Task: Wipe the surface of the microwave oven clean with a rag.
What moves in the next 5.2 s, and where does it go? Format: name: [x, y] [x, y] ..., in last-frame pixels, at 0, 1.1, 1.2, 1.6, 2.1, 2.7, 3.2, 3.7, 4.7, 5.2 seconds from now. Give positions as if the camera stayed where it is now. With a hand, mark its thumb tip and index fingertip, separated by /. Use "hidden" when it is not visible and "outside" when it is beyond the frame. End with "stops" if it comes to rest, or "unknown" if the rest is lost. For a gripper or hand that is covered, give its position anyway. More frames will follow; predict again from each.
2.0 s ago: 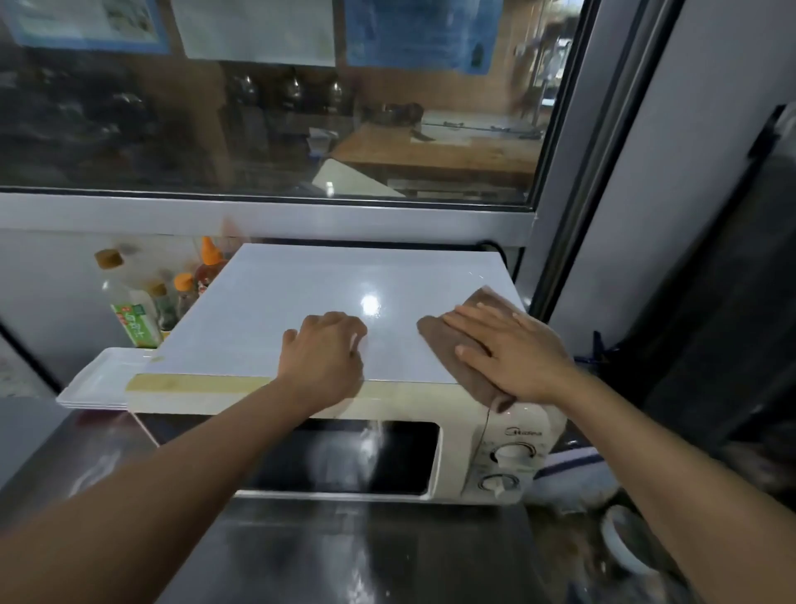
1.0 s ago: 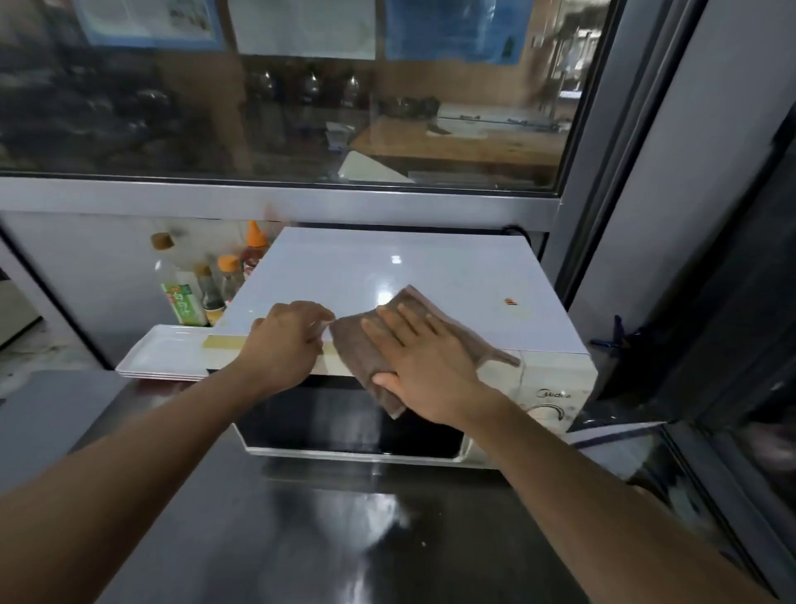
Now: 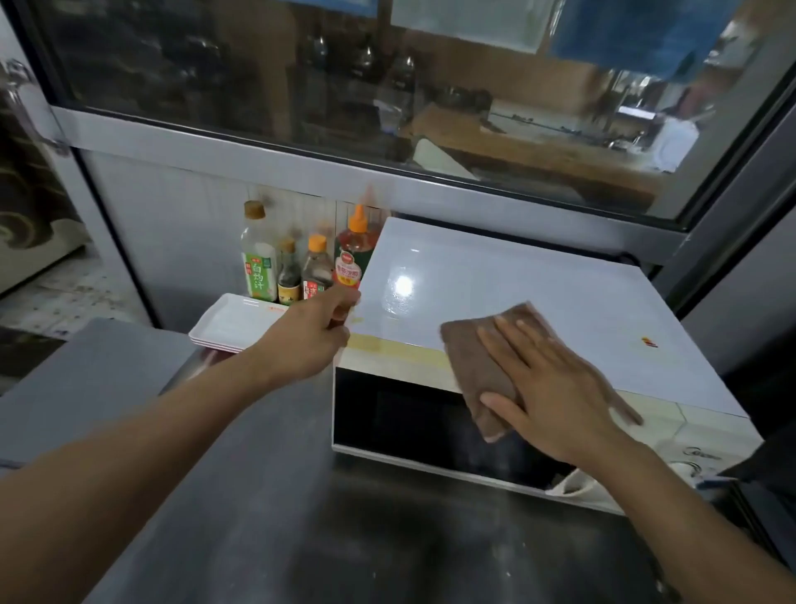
brown cleaning rag: [507, 367] [477, 365] [443, 356] [522, 371] [671, 400] [672, 376] [677, 380] [602, 385] [652, 375] [732, 342]
left hand: [343, 327]/[364, 295] [330, 331]/[357, 298] [334, 335]/[359, 298] [404, 336]/[419, 301] [521, 354]/[537, 334] [547, 354]/[553, 349] [551, 351]/[554, 335] [547, 346]/[544, 332] [600, 342]/[614, 318] [697, 312]/[674, 309]
right hand: [479, 390]/[484, 324] [453, 383]/[451, 330] [410, 374]/[412, 316] [495, 390]/[492, 334] [638, 409]/[633, 347] [664, 371]/[651, 332] [686, 375]/[666, 343] [619, 355]/[614, 325] [698, 391]/[687, 336] [777, 316]/[791, 313]

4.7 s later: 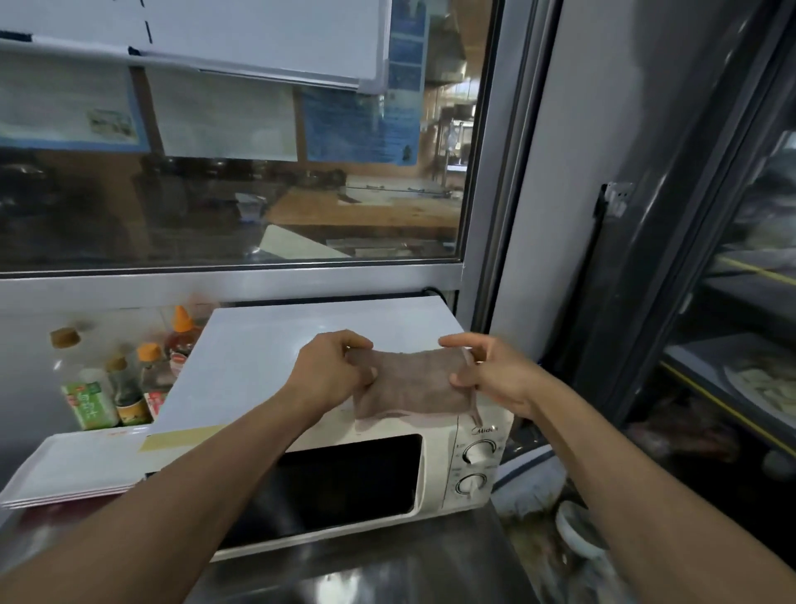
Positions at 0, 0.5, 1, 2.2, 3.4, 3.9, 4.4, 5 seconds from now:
brown cleaning rag: [414, 384] [462, 341] [446, 352] [436, 323] [385, 320] [349, 320] [256, 325] [224, 317]
left hand: [369, 371]/[375, 349] [429, 327]/[416, 329] [403, 332]/[398, 316] [373, 316]/[372, 305] [312, 325]/[316, 311] [240, 335]/[242, 322] [218, 345]/[219, 326] [204, 354]/[206, 331]
right hand: [447, 384]/[432, 346] [485, 314]/[493, 309] [455, 316]/[477, 311] [444, 316]/[433, 296] [380, 305]/[376, 290] [351, 309]/[335, 302] [249, 316]/[251, 311] [225, 322]/[204, 299]

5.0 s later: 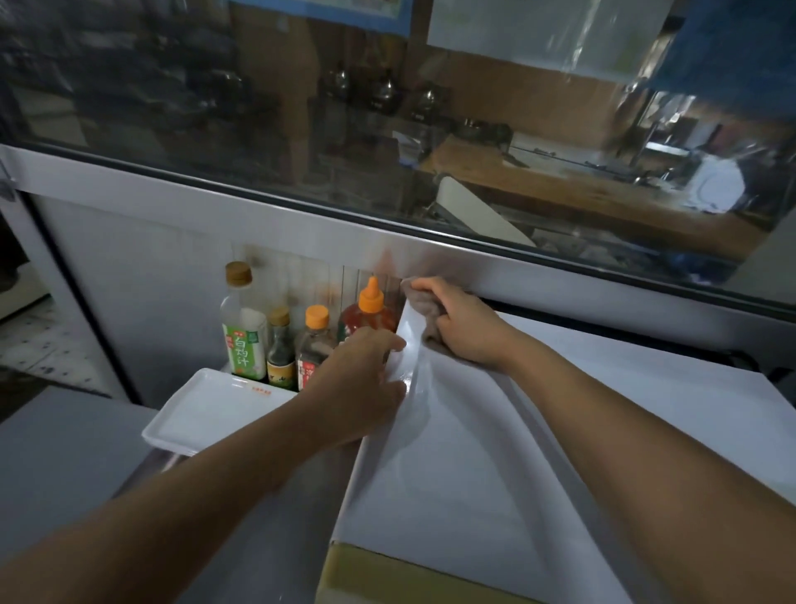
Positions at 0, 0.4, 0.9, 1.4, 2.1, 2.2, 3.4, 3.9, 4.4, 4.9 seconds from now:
brown cleaning rag: [428, 314] [419, 311] [386, 404] [447, 378] [558, 453] [585, 415] [789, 430] outside [709, 565] [619, 500]
left hand: [405, 375]/[410, 335] [357, 381]/[366, 343] [336, 397]/[348, 352] [380, 405]/[395, 370] [477, 427]/[487, 390] [494, 430]/[500, 395] [708, 531]/[702, 490] [705, 545]/[694, 499] [600, 552]/[591, 490] [463, 526]/[462, 459]
right hand: [429, 322]/[407, 278] [431, 315]/[394, 299] [417, 415]/[357, 413] [444, 387]/[410, 370] [572, 482]/[527, 426] [589, 434]/[552, 386] outside/[765, 397] outside [695, 593]/[661, 499] [595, 525]/[595, 444]

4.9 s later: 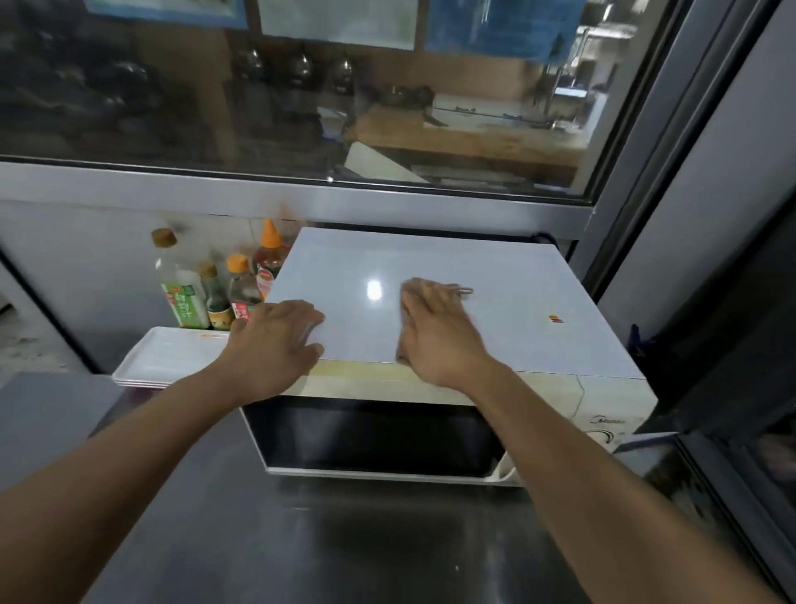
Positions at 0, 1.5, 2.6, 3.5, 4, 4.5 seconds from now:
brown cleaning rag: [420, 314] [250, 326] [375, 359] [494, 372] [525, 374] [632, 381]
left hand: [320, 339]/[324, 309] [189, 340]/[200, 315] [283, 368]/[296, 325] [364, 368]/[377, 341] [438, 385]/[443, 355] [485, 389]/[484, 360]
right hand: [404, 328]/[407, 287] [237, 333]/[238, 340] [362, 394]/[366, 334] [507, 400]/[485, 358] [535, 407]/[514, 353] [644, 409]/[638, 363]

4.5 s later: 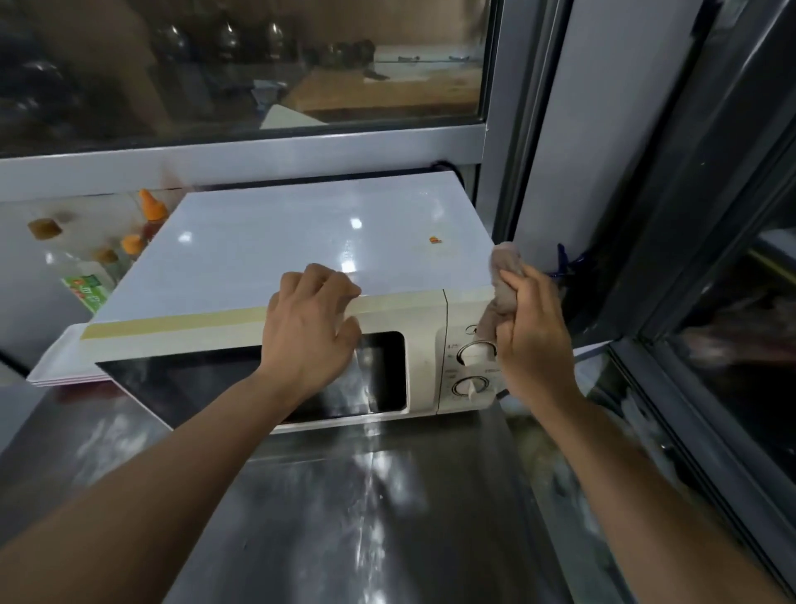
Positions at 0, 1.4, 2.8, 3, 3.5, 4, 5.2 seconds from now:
brown cleaning rag: [501, 286] [424, 362] [400, 424] [399, 426] [420, 363] [492, 335] [467, 376]
left hand: [349, 317]/[351, 290] [342, 314]/[347, 293] [341, 309]/[346, 295] [343, 310]/[346, 295] [346, 307]/[356, 282] [395, 308]/[416, 286] [391, 307]/[410, 286]
right hand: [514, 311]/[505, 267] [418, 380]/[436, 344] [403, 413]/[424, 411] [408, 421]/[416, 415] [409, 372]/[425, 350] [486, 336]/[513, 315] [454, 376]/[470, 367]

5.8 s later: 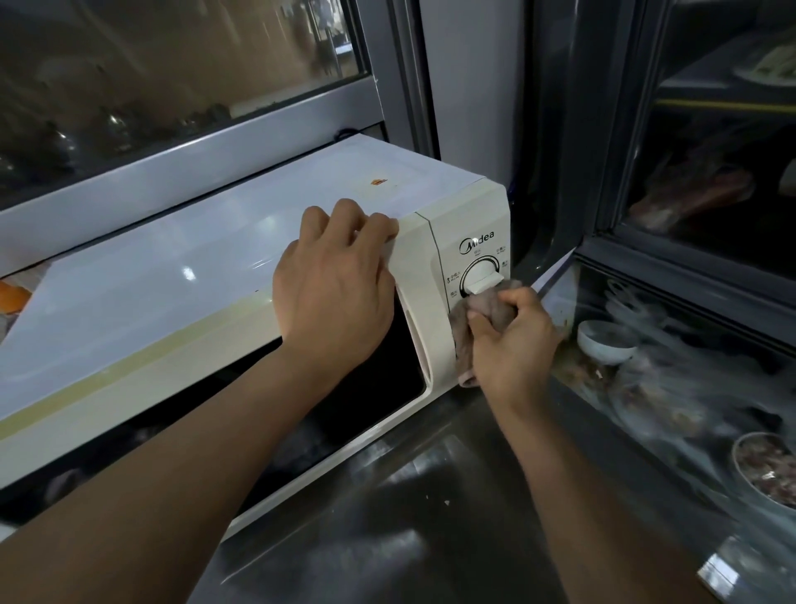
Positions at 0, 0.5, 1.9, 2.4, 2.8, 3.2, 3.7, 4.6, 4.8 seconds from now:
brown cleaning rag: [483, 318] [477, 332] [517, 305] [511, 353] [465, 384] [480, 383] [509, 364] [512, 254] [516, 280]
right hand: [473, 311]/[488, 293] [470, 354]/[474, 323] [501, 299]/[512, 282] [512, 335]/[522, 328] [475, 365]/[483, 358] [492, 364]/[496, 360] [513, 340]/[519, 335] [510, 237]/[501, 229] [515, 282]/[498, 256]

